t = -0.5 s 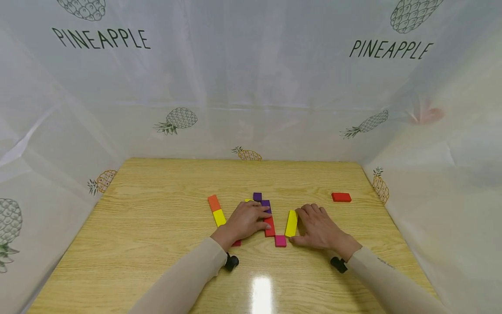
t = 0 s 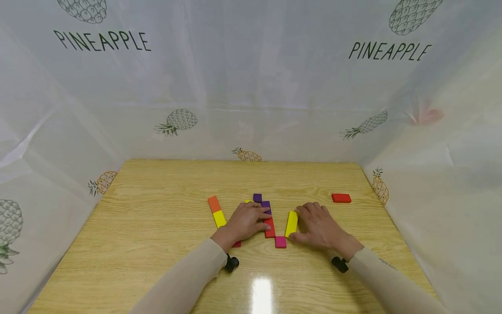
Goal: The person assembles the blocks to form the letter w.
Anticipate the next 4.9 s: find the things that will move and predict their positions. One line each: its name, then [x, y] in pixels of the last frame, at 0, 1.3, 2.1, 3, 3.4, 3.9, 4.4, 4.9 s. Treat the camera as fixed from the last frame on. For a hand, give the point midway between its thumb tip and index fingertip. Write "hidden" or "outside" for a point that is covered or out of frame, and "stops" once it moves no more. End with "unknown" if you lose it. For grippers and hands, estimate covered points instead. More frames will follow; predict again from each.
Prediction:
red rectangular block: [341, 198] hidden [342, 200] [340, 198] [324, 197] [304, 198] [297, 200] [296, 201]
right hand: [296, 225] [337, 203] [350, 208] [349, 208] [333, 205] [312, 203] [304, 205] [303, 205]

